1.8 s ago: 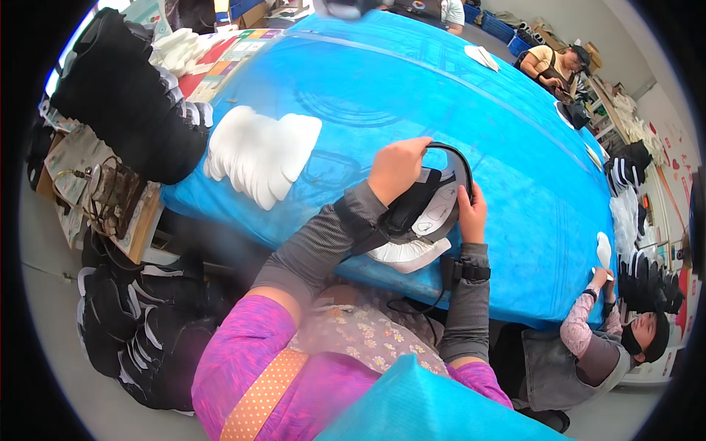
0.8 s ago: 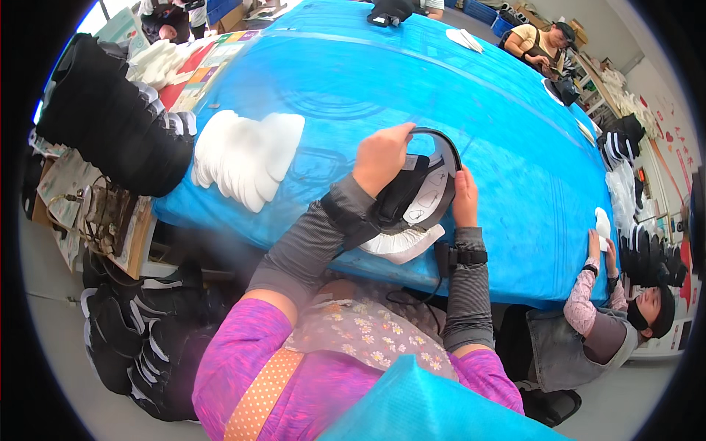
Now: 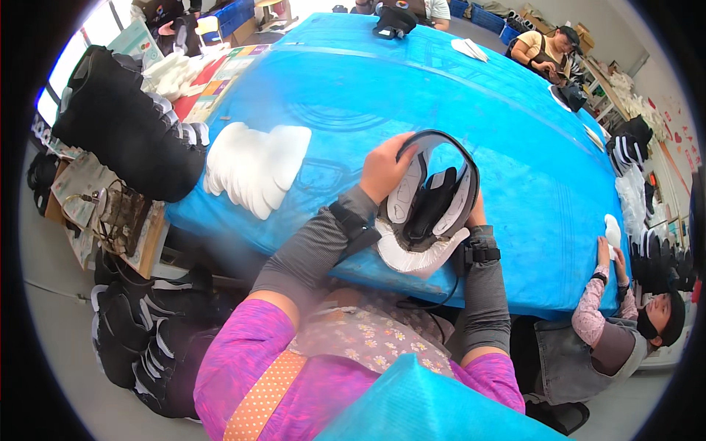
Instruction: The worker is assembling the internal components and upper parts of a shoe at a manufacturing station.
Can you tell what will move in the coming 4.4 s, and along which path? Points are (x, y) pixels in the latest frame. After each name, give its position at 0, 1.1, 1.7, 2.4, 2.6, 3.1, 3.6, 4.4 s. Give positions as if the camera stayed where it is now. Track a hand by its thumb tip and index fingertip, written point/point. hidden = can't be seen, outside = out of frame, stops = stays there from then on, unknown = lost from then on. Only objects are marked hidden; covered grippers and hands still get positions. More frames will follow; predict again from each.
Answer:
right hand: (457, 186)/(457, 185) (451, 192)/(458, 167) (450, 189)/(455, 167) (453, 188)/(455, 184) stops

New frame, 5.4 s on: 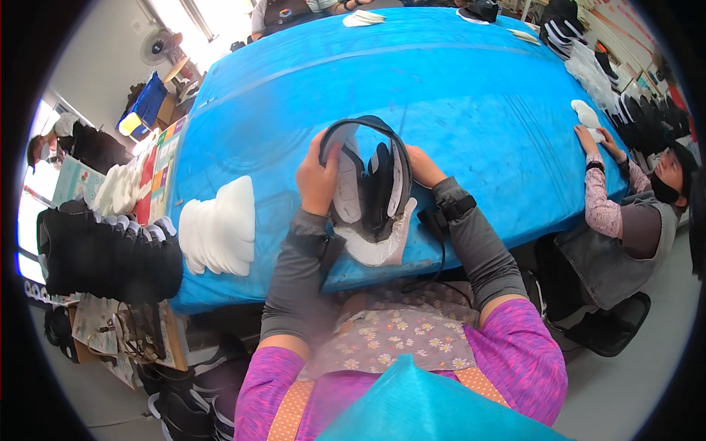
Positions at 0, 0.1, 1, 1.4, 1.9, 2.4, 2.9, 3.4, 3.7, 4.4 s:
right hand: (395, 143)/(387, 159) (394, 143)/(386, 159) (393, 144)/(387, 160) (394, 143)/(386, 158) (396, 144)/(389, 158) (393, 144)/(387, 160) (392, 145)/(386, 159) (390, 144)/(383, 159) (394, 144)/(386, 159) (391, 160)/(383, 141)

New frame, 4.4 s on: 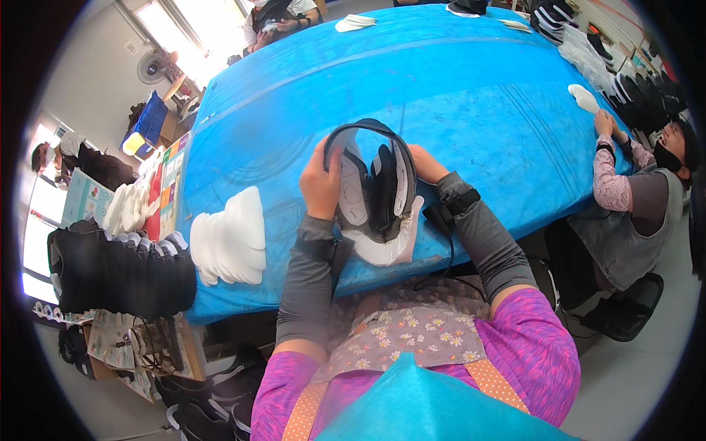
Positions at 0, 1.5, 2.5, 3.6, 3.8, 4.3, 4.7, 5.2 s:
black shoe upper with grey-white lining: (373, 182) (357, 186) (366, 185) (375, 184) (376, 185) (377, 184) (382, 181) (393, 175)
right hand: (394, 159)/(385, 142) (387, 155)/(382, 164) (390, 153)/(386, 165) (399, 157)/(396, 163) (398, 158)/(395, 164) (399, 158)/(396, 163) (406, 157)/(403, 160) (420, 154)/(416, 142)

